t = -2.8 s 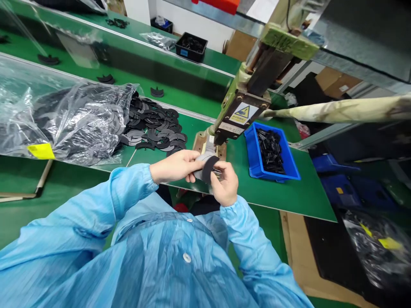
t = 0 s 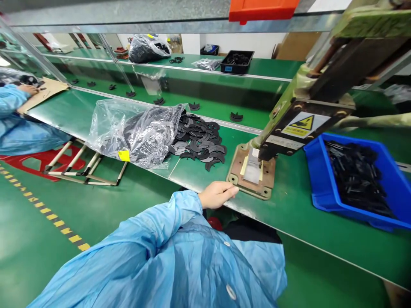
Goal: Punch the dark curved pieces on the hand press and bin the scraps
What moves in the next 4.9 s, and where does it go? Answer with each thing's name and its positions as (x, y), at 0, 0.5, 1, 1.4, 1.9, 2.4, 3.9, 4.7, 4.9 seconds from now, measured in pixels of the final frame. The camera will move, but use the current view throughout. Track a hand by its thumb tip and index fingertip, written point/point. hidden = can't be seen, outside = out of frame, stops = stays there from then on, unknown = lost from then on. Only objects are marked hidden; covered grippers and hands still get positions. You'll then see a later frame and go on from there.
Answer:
tape-wrapped press lever: (382, 121) (382, 121) (382, 121) (382, 121) (382, 121) (382, 121) outside (341, 181) (342, 181)
small black plastic strip: hidden hidden hidden hidden (359, 179) (263, 202) (257, 166) hidden hidden
left hand: (238, 190)/(232, 200) (238, 190)/(232, 199) (238, 195)/(228, 201) (237, 198)/(228, 203) (238, 197)/(227, 202) (247, 207)/(247, 199) (249, 166)/(253, 168) (210, 161)/(209, 158) (213, 171)/(208, 167)

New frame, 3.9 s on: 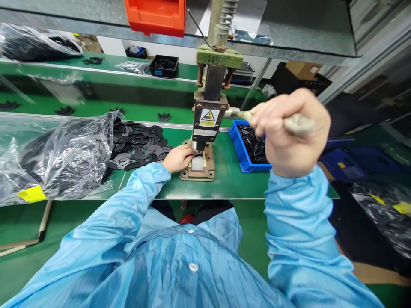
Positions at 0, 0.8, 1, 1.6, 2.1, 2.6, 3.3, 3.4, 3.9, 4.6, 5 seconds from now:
tape-wrapped press lever: (270, 121) (239, 147) (239, 147) (238, 146) (238, 147) (238, 148) (238, 146) stops
dark curved piece: hidden (162, 164) (161, 164) (169, 170) (186, 148) (193, 147) (195, 153) stops
dark curved piece: hidden hidden hidden hidden hidden hidden hidden hidden (171, 157) (176, 154) (182, 147)
left hand: (192, 155)/(196, 156) (158, 161)/(157, 159) (164, 170)/(159, 168) (170, 174)/(169, 169) (189, 151)/(185, 152) (198, 153)/(193, 154) (192, 148)/(189, 151) (179, 145)/(179, 146) (169, 162)/(171, 155) (175, 155)/(176, 152) (186, 150)/(181, 153)
right hand: (266, 125)/(264, 127) (230, 177)/(235, 182) stops

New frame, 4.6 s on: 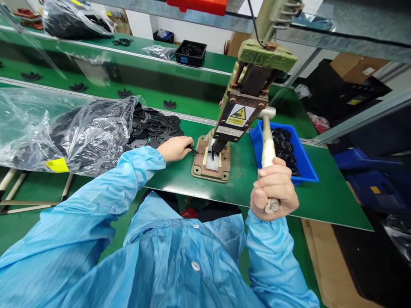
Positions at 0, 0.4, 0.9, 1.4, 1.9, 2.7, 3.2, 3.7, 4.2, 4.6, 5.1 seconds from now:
tape-wrapped press lever: (268, 154) (268, 154) (268, 154) (268, 154) (268, 153) (356, 104) stops
small black plastic strip: (213, 156) (213, 156) (213, 156) (213, 156) (213, 156) (216, 175) (216, 180) (219, 184) hidden hidden hidden
dark curved piece: (213, 151) (213, 151) (213, 151) (213, 151) (213, 151) (211, 173) (207, 178) (209, 189) (187, 147) hidden hidden
dark curved piece: (192, 150) (200, 143) (206, 146) (206, 146) (206, 149) (202, 168) (200, 172) (208, 181) (185, 145) hidden hidden
left hand: (191, 151)/(192, 148) (203, 147)/(198, 149) (210, 150)/(204, 150) (210, 152)/(203, 151) (212, 150)/(206, 152) (209, 169)/(201, 172) (209, 170)/(200, 173) (215, 179)/(198, 183) (192, 144)/(185, 147) (197, 113)/(192, 113) (188, 166)/(184, 175)
right hand: (255, 188)/(260, 194) (255, 188)/(260, 194) (256, 188)/(259, 193) (257, 189)/(259, 194) (260, 185)/(263, 192) (204, 175)/(208, 174) (210, 183)/(211, 178) (215, 188)/(214, 183) (231, 181)/(232, 173) (235, 180)/(234, 176) (261, 166)/(255, 164)

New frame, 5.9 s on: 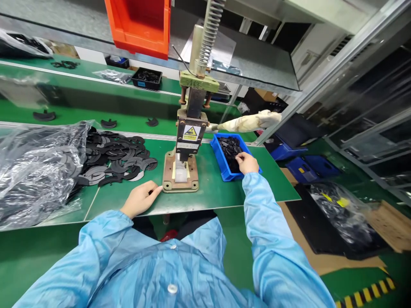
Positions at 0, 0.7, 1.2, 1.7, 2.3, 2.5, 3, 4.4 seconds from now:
tape-wrapped press lever: (245, 123) (245, 123) (245, 123) (245, 123) (235, 132) (223, 152) (216, 155) (217, 157)
small black plastic strip: (237, 158) (188, 199) (187, 202) (181, 184) (180, 164) (181, 164) hidden hidden
dark curved piece: hidden hidden hidden hidden hidden hidden (150, 160) (159, 171)
left hand: (161, 188)/(154, 196) (185, 205)/(188, 195) (187, 203)/(184, 204) (181, 186)/(180, 179) (179, 165)/(180, 166) (179, 165)/(179, 161) (153, 158)/(153, 153) (162, 175)/(155, 177)
right hand: (235, 155)/(238, 154) (195, 193)/(191, 196) (189, 197)/(187, 200) (201, 181)/(198, 174) (247, 131)/(244, 131) (222, 170)/(226, 174) (209, 185)/(215, 190) (210, 186)/(215, 189)

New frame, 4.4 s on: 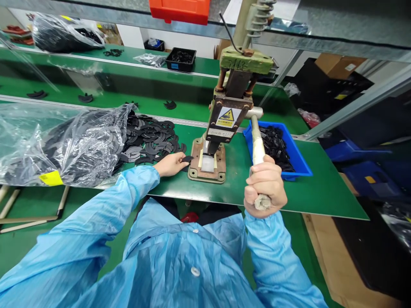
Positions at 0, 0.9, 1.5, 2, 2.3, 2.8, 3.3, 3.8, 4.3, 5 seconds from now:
dark curved piece: (187, 159) (204, 146) (207, 153) stops
dark curved piece: hidden hidden hidden (182, 148) (189, 150) (188, 149) (196, 148) (200, 147) (201, 149) (200, 151)
left hand: (189, 163)/(183, 164) (212, 153)/(207, 153) (185, 151)/(186, 150) (184, 154)/(184, 145) (187, 155)/(188, 145) (198, 154)/(188, 153) (200, 152)/(195, 150) (204, 152)/(200, 152) (205, 153)/(199, 152) (206, 155)/(200, 153)

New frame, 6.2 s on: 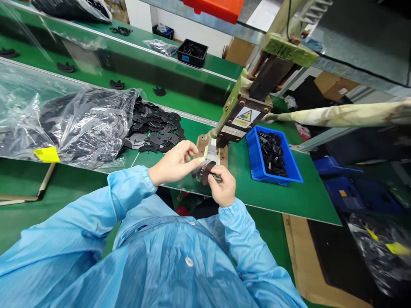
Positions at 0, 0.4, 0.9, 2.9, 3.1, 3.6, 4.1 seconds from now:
dark curved piece: (207, 172) (207, 176) (208, 181) hidden hidden hidden hidden
dark curved piece: (200, 170) (207, 167) (207, 172) hidden hidden hidden hidden
small black plastic strip: hidden hidden hidden (272, 155) (246, 175) (216, 186) (208, 165)
left hand: (205, 162)/(198, 158) (210, 171)/(196, 177) (214, 173)/(206, 175) (207, 259)/(250, 268) (218, 195)/(234, 187) (215, 192)/(217, 188) (210, 172)/(209, 165)
right hand: (209, 176)/(210, 172) (209, 178)/(210, 175) (212, 181)/(214, 176) (273, 159)/(271, 155) (246, 177)/(253, 164) (220, 190)/(227, 175) (270, 167)/(290, 149)

